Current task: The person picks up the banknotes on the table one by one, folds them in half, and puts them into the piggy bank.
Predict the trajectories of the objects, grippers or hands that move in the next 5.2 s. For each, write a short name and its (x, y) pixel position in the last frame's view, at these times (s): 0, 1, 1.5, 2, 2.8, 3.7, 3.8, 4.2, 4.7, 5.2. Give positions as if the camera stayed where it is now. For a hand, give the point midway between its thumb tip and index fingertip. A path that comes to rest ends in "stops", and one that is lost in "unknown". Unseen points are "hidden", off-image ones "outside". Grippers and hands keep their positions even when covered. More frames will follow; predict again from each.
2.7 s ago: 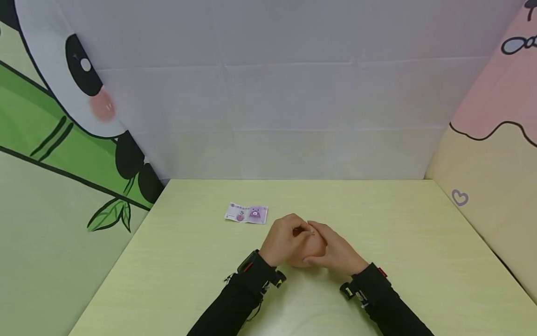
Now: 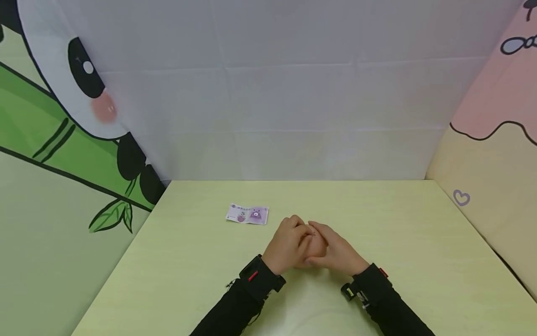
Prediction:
left hand: (304, 235) (304, 235) (305, 234) (301, 234) (250, 198) (227, 203) (227, 204) (227, 211) stops

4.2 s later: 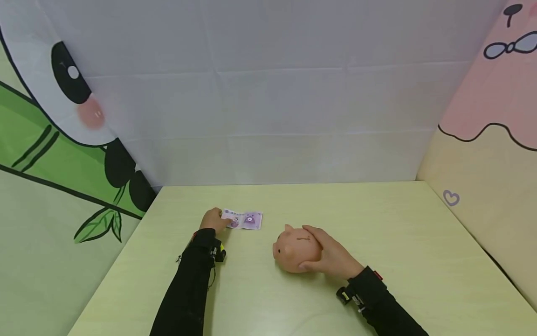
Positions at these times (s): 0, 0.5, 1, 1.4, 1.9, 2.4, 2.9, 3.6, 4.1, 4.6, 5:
purple toy banknote: (242, 220) (245, 221) (247, 222) (249, 218) (259, 209) (277, 210) (291, 218) (298, 221) (298, 221) (300, 220) (303, 221)
left hand: (219, 216) (219, 219) (219, 218) (222, 212) (231, 206) (246, 207) (257, 213) (262, 216) (261, 216) (262, 216) (267, 219)
right hand: (294, 243) (294, 243) (294, 243) (295, 242) (294, 243) (295, 243) (296, 242) (309, 215) (311, 213) (315, 215) (315, 217)

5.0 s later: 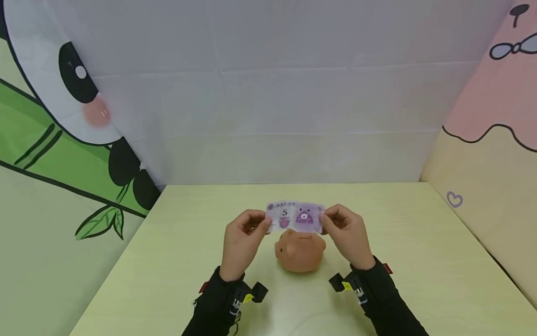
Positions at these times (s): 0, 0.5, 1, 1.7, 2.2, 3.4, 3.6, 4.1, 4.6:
purple toy banknote: (294, 217) (297, 219) (296, 222) (291, 222) (291, 222) (295, 225) (296, 226) (294, 229) (293, 231)
left hand: (263, 218) (273, 224) (284, 231) (291, 234) (293, 235) (287, 232) (277, 225) (281, 224) (282, 227)
right hand: (313, 217) (306, 221) (298, 225) (294, 229) (294, 230) (300, 226) (301, 225) (299, 228) (298, 228)

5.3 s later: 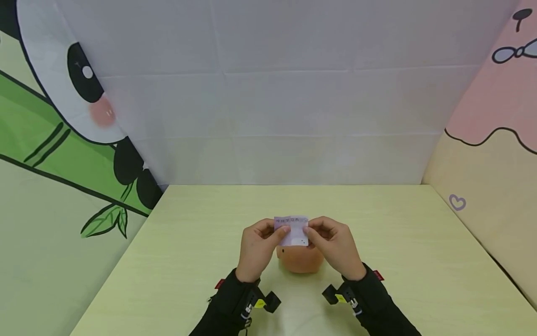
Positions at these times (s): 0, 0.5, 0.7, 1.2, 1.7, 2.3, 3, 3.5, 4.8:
purple toy banknote: (292, 231) (297, 226) (299, 226) (304, 226) (305, 227) (300, 233) stops
left hand: (281, 227) (279, 223) (279, 222) (284, 227) (286, 226) (291, 230) stops

